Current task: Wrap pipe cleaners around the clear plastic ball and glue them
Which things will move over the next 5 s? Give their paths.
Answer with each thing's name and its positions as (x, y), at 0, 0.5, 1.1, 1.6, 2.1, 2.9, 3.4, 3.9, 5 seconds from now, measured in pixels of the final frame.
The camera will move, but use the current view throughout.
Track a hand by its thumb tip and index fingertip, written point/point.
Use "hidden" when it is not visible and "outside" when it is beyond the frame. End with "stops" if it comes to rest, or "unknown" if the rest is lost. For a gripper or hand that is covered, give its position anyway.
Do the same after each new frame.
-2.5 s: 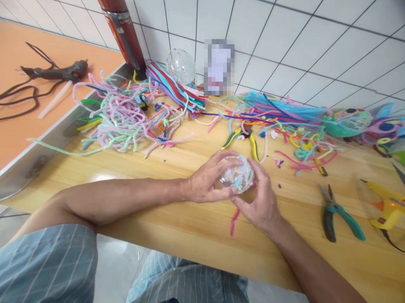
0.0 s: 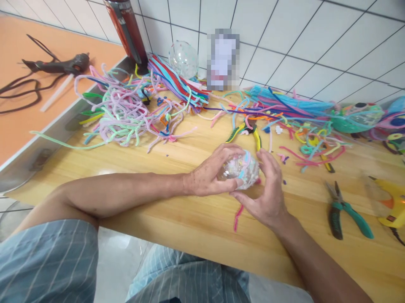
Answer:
clear plastic ball with blue pipe cleaner band: (241, 169) (240, 167) (240, 167) (241, 167) (241, 168) (242, 163) (242, 165) (242, 165) (252, 162)
left hand: (240, 186)/(248, 155) (240, 182)/(248, 154) (241, 182)/(247, 154) (243, 186)/(249, 155) (241, 189)/(250, 153) (243, 186)/(252, 147) (243, 185)/(253, 152) (242, 186)/(253, 152) (245, 193)/(253, 144)
right hand: (229, 189)/(261, 154) (239, 187)/(242, 183) (237, 182)/(243, 179) (239, 182)/(244, 176) (240, 182)/(244, 175) (248, 176)/(252, 165) (250, 176)/(253, 171) (251, 176)/(252, 171) (263, 171)/(273, 159)

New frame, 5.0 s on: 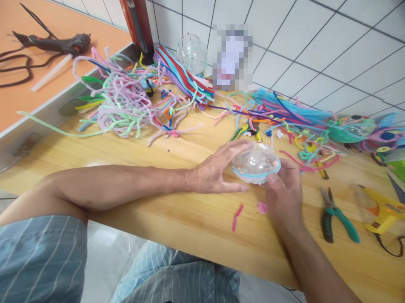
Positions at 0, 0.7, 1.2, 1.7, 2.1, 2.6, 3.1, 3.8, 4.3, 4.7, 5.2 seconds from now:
clear plastic ball with blue pipe cleaner band: (256, 163) (255, 167) (259, 168) (257, 168) (250, 167) (244, 168) stops
left hand: (247, 194)/(260, 145) (248, 192)/(259, 147) (247, 196)/(262, 148) (245, 191)/(260, 154) (245, 201)/(259, 150) (246, 188)/(254, 155) (244, 183)/(252, 156) (242, 184)/(251, 158) (242, 183)/(251, 158) (242, 183)/(249, 157) (245, 199)/(250, 155)
right hand: (267, 173)/(275, 162) (277, 165)/(268, 159) (276, 164)/(264, 158) (276, 166)/(267, 160) (247, 184)/(263, 169) (248, 190)/(249, 173) (246, 192)/(248, 176) (281, 174)/(274, 178) (281, 176)/(287, 176) (325, 167)/(322, 167) (239, 187)/(259, 160)

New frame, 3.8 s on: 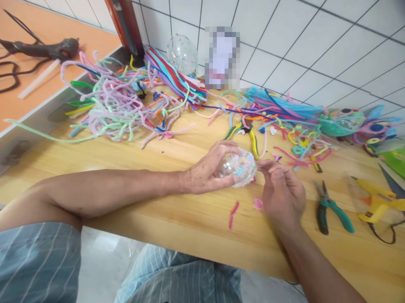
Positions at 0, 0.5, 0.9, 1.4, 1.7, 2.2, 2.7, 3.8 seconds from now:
clear plastic ball with blue pipe cleaner band: (237, 167) (238, 168) (238, 168) (237, 167) (238, 169) (238, 170) (239, 171) (244, 171)
left hand: (237, 182)/(244, 155) (236, 181)/(243, 155) (236, 180)/(242, 154) (240, 196)/(243, 153) (238, 189)/(245, 153) (238, 187)/(245, 153) (239, 189)/(247, 155) (247, 188)/(252, 154)
right hand: (273, 169)/(267, 174) (273, 171)/(279, 171) (315, 161)/(313, 161) (234, 185)/(251, 157) (316, 160)/(309, 176) (271, 151)/(269, 156) (289, 146)/(292, 149) (275, 129)/(276, 125)

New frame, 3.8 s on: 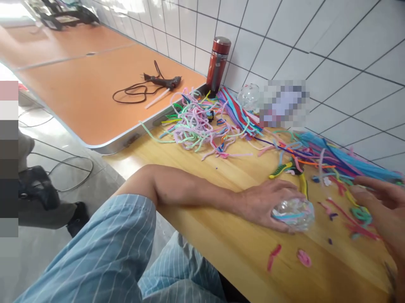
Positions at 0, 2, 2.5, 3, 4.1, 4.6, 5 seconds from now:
pale pink pipe cleaner: hidden (319, 176) (314, 201) (277, 239) outside outside outside
left hand: (294, 233)/(305, 199) (334, 147)/(323, 159) (288, 108)/(271, 131) (267, 89)/(256, 111) outside outside outside
right hand: (337, 183)/(338, 178) (340, 212)/(319, 208) (353, 271)/(332, 261) outside/(274, 284) outside outside outside

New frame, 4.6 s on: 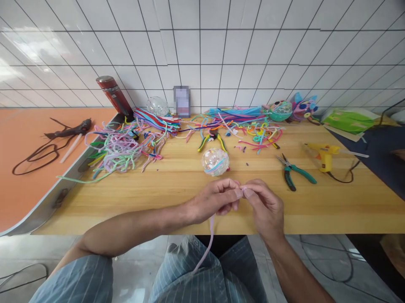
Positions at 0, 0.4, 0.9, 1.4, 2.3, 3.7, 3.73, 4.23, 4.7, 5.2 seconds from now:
pale pink pipe cleaner: (212, 227) (201, 228) (190, 221) (200, 235) (214, 223) (199, 230) (198, 230) (195, 230) (208, 222) (200, 226)
green-handled needle-nose pliers: (291, 170) (291, 170) (291, 170) (291, 170) (291, 170) (272, 189) (268, 190) (250, 198) (258, 213) (246, 201)
left hand: (247, 190)/(238, 198) (245, 195)/(246, 196) (247, 198)/(241, 206) (241, 201)/(238, 210) (252, 200)/(241, 203) (245, 191)/(245, 202) (245, 190)/(244, 203) (247, 191)/(246, 205) (252, 196)/(257, 210) (252, 194)/(256, 205)
right hand: (244, 190)/(240, 190) (254, 189)/(248, 198) (248, 197)/(249, 203) (244, 194)/(245, 197) (246, 195)/(246, 197) (275, 197)/(268, 190) (271, 200)/(265, 193) (261, 211)/(251, 209) (269, 207)/(251, 226) (259, 224)/(239, 203)

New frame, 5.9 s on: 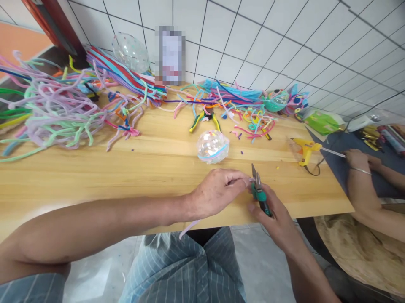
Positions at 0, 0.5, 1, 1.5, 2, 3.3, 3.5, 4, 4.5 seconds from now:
pale pink pipe cleaner: (192, 225) (194, 226) (197, 226) (197, 223) (206, 231) (268, 256) (270, 256) (244, 209) (230, 211)
green-handled needle-nose pliers: (259, 192) (261, 196) (260, 199) (276, 181) (281, 161) (290, 165) stops
left hand: (249, 181)/(257, 190) (250, 192)/(261, 195) (255, 198)/(258, 202) (251, 190)/(251, 194) (255, 181)/(244, 189) (267, 190)/(250, 193) (268, 191)/(252, 193) (265, 174)/(246, 180) (249, 138)/(235, 149)
right hand: (247, 200)/(247, 181) (255, 200)/(264, 177) (255, 201)/(259, 185) (266, 186)/(263, 188) (274, 163)/(284, 160) (253, 204)/(241, 220) (254, 203)/(244, 221) (237, 213)/(218, 221) (223, 224)/(205, 230)

